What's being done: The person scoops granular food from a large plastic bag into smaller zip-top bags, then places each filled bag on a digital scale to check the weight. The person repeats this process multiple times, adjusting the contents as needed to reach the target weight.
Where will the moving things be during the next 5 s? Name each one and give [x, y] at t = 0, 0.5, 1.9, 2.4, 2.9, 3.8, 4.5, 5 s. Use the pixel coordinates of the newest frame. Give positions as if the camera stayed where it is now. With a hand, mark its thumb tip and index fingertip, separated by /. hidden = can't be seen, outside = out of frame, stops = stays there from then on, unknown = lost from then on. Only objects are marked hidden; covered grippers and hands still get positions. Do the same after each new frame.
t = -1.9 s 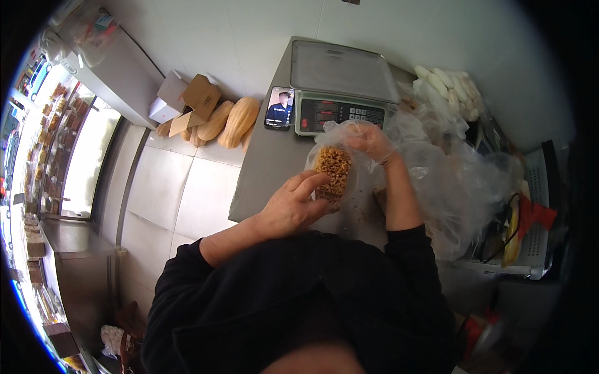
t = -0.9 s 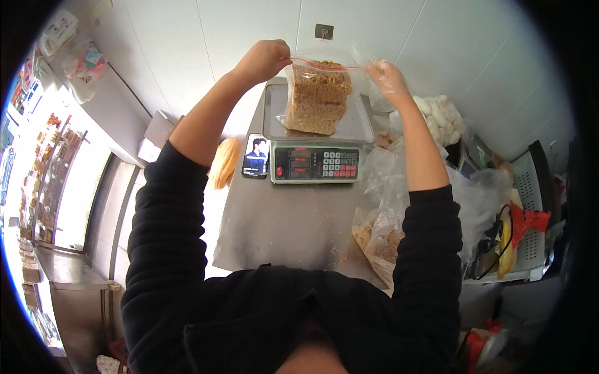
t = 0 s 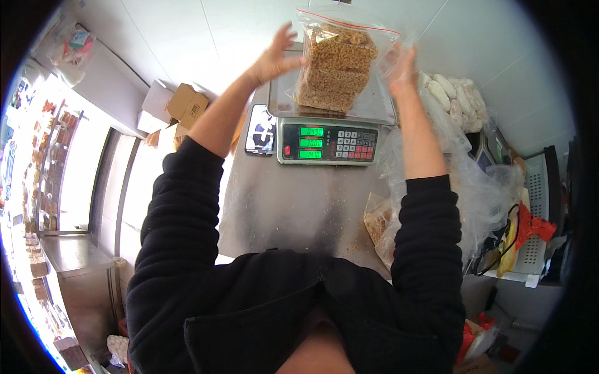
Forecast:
clear zip-top bag of snack blocks: [335, 67] [336, 66] [333, 67] [333, 68] [333, 67] [333, 67] [332, 69] [313, 202]
golden crispy snack block: [342, 47] [340, 48] [339, 48] [338, 50] [338, 48] hidden [337, 50] [319, 187]
left hand: [309, 66]/[288, 23] [328, 93]/[306, 56] [254, 11]/outside [312, 21]/[313, 19] [303, 1]/outside [438, 106]/[446, 91] [296, 21]/[287, 21] [271, 169]/[279, 165]
right hand: [412, 44]/[391, 40] [371, 70]/[355, 63] [418, 32]/[420, 23] [339, 31]/[336, 17] outside outside [384, 48]/[385, 40] [380, 189]/[378, 184]

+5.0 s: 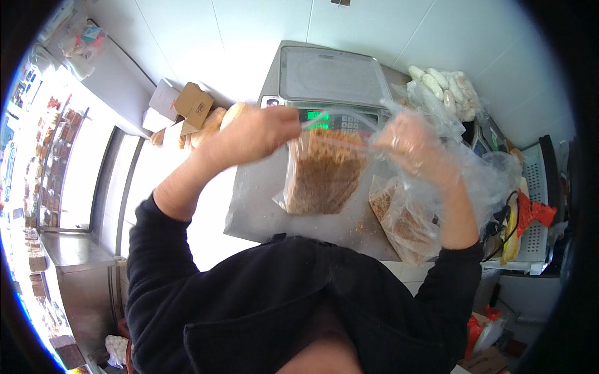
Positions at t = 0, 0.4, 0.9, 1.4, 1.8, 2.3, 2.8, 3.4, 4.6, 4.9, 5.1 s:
clear zip-top bag of snack blocks: [323, 170] [336, 194] [319, 196] [333, 192] [344, 194] [333, 193] stops
golden crispy snack block: [329, 150] [337, 192] [314, 181] [378, 177] [429, 217] hidden hidden hidden hidden hidden hidden
large clear plastic bag of snacks: [412, 213] [412, 213] [412, 213] [412, 213] [412, 213] [412, 213] [434, 216] [423, 208] [422, 231] stops
left hand: [286, 135]/[293, 132] [292, 202]/[297, 197] [307, 203]/[311, 199] [309, 208]/[310, 201] [331, 210]/[338, 195] [397, 182]/[397, 179] [384, 215]/[385, 208] [388, 264]/[389, 255] [411, 216]/[397, 195] [414, 214]/[403, 197] [414, 212]/[412, 201]
right hand: [384, 150]/[382, 146] [366, 202]/[363, 194] [327, 195]/[327, 169] [395, 200]/[398, 162] [435, 225]/[431, 216] [441, 208]/[444, 199] [442, 197]/[448, 189] [424, 192]/[430, 181] [426, 215]/[432, 203] [416, 226]/[422, 213] [418, 219]/[425, 205]

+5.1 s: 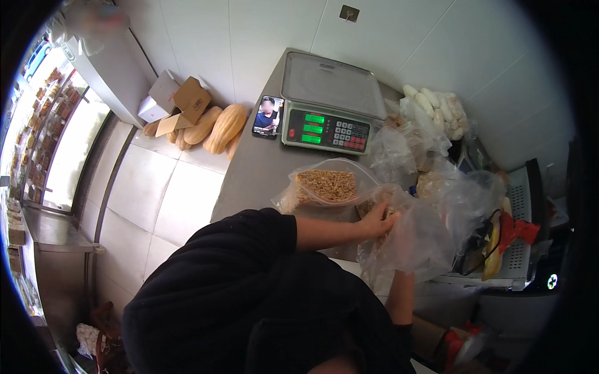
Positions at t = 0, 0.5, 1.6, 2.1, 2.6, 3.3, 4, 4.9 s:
left hand: [400, 215]/[397, 206] [402, 217]/[398, 209] [368, 268]/[405, 252] [330, 201]/[343, 181] [406, 236]/[401, 202] [394, 240]/[405, 204] [397, 244]/[405, 214] [394, 246]/[402, 220]
right hand: [403, 223]/[410, 210] [400, 231]/[405, 218] [427, 222]/[442, 202] [428, 226]/[442, 205] [406, 225]/[417, 205] [398, 227]/[411, 211] [397, 233]/[405, 216] [396, 233]/[402, 220]

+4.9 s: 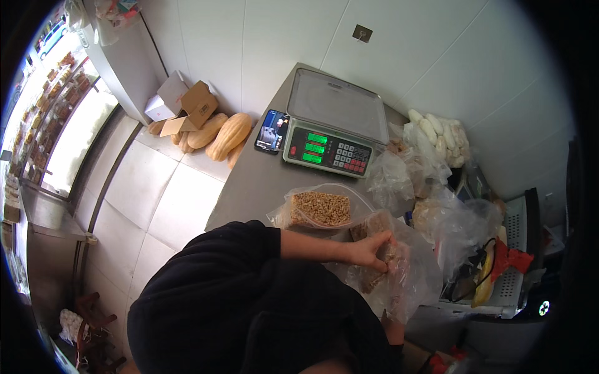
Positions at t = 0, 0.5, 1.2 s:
left hand: [384, 271]/[395, 245] [382, 275]/[391, 249] [380, 280]/[388, 258]
right hand: [387, 258]/[395, 245] [389, 263]/[391, 248] [385, 271]/[389, 250]

